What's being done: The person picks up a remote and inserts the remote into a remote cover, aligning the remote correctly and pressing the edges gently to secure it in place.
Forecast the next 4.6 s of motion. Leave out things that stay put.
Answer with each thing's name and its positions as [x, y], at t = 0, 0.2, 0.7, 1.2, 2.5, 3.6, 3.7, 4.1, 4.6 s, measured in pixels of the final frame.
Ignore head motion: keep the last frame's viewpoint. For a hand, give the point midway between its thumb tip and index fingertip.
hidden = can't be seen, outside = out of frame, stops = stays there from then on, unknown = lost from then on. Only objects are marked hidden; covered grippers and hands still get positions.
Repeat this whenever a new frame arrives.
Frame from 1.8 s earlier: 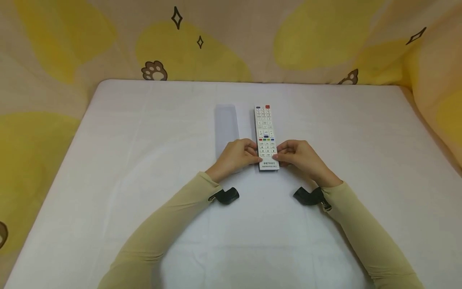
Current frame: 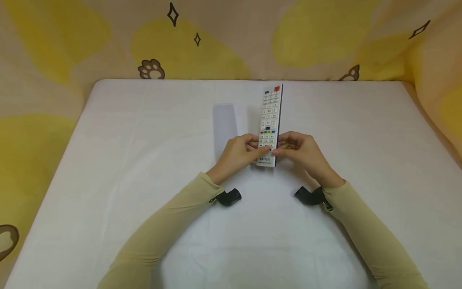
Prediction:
white and purple remote control: [269, 126] [268, 126] [271, 123] [274, 122] [272, 124] [268, 130] [268, 131] [266, 138] [265, 136]

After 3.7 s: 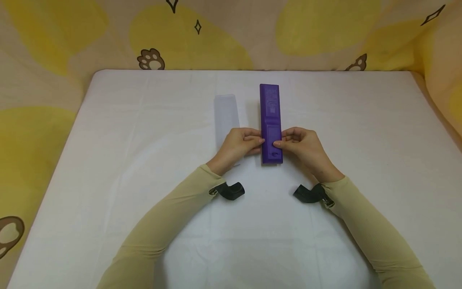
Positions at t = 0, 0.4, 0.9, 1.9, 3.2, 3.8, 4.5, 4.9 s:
left hand: [261, 138] [261, 142] [260, 139] [261, 139] [243, 127] [215, 130] [214, 137] [219, 143]
right hand: [274, 141] [274, 143] [273, 141] [274, 141] [275, 138] [257, 137] [237, 142] [238, 142]

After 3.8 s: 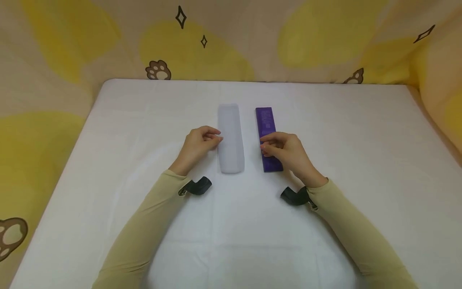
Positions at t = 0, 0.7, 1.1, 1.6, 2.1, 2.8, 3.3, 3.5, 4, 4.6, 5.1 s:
left hand: [218, 137] [218, 144] [222, 150] [223, 148] [224, 147] [228, 153] [231, 144] [230, 145] [226, 144] [225, 137] [226, 139]
right hand: [259, 145] [240, 148] [240, 149] [241, 148] [242, 146] [239, 144] [233, 150] [231, 152] [234, 148] [244, 137] [244, 141]

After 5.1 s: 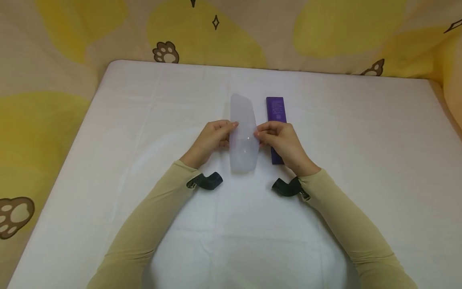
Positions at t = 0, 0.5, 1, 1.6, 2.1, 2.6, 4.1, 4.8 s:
white and purple remote control: [278, 129] [278, 129] [278, 129] [278, 129] [278, 129] [279, 130] [269, 131] [268, 132]
translucent silicone remote cover: [244, 132] [242, 131] [240, 133] [238, 127] [236, 127] [236, 126] [234, 125] [227, 111]
left hand: [235, 129] [237, 129] [239, 129] [236, 126] [235, 126] [235, 126] [232, 124] [226, 113]
right hand: [254, 133] [254, 134] [251, 135] [262, 128] [284, 126] [281, 130] [267, 140] [267, 141]

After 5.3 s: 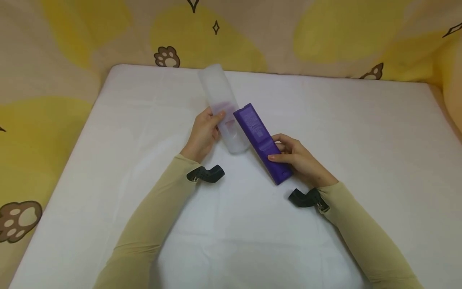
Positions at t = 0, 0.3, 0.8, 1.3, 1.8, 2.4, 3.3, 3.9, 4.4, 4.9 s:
white and purple remote control: [263, 143] [260, 146] [258, 144] [257, 147] [258, 150] [256, 148] [257, 145] [253, 144] [250, 146] [250, 148]
translucent silicone remote cover: [224, 109] [221, 107] [218, 103] [218, 101] [221, 99] [221, 95] [220, 94] [220, 90] [225, 89] [231, 91]
left hand: [223, 109] [222, 108] [218, 105] [218, 102] [220, 103] [221, 100] [219, 103] [223, 99] [234, 108] [237, 112]
right hand: [265, 152] [263, 154] [261, 149] [261, 151] [260, 154] [260, 152] [260, 148] [256, 150] [252, 154] [251, 156]

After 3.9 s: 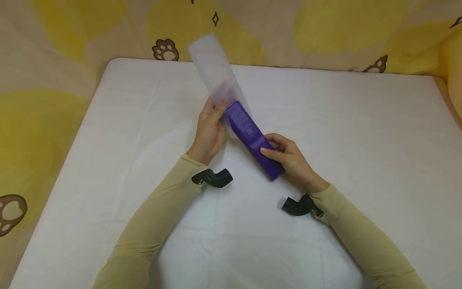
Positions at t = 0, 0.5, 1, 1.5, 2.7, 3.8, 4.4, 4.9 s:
white and purple remote control: [254, 140] [251, 142] [251, 144] [250, 143] [251, 143] [252, 139] [244, 131] [246, 123]
translucent silicone remote cover: [220, 84] [225, 83] [231, 85] [233, 85] [232, 88] [237, 93] [226, 82] [234, 78]
left hand: [223, 93] [234, 103] [238, 107] [236, 106] [234, 106] [237, 104] [226, 96] [234, 90]
right hand: [257, 146] [252, 150] [251, 152] [251, 152] [251, 152] [252, 149] [250, 154] [250, 146]

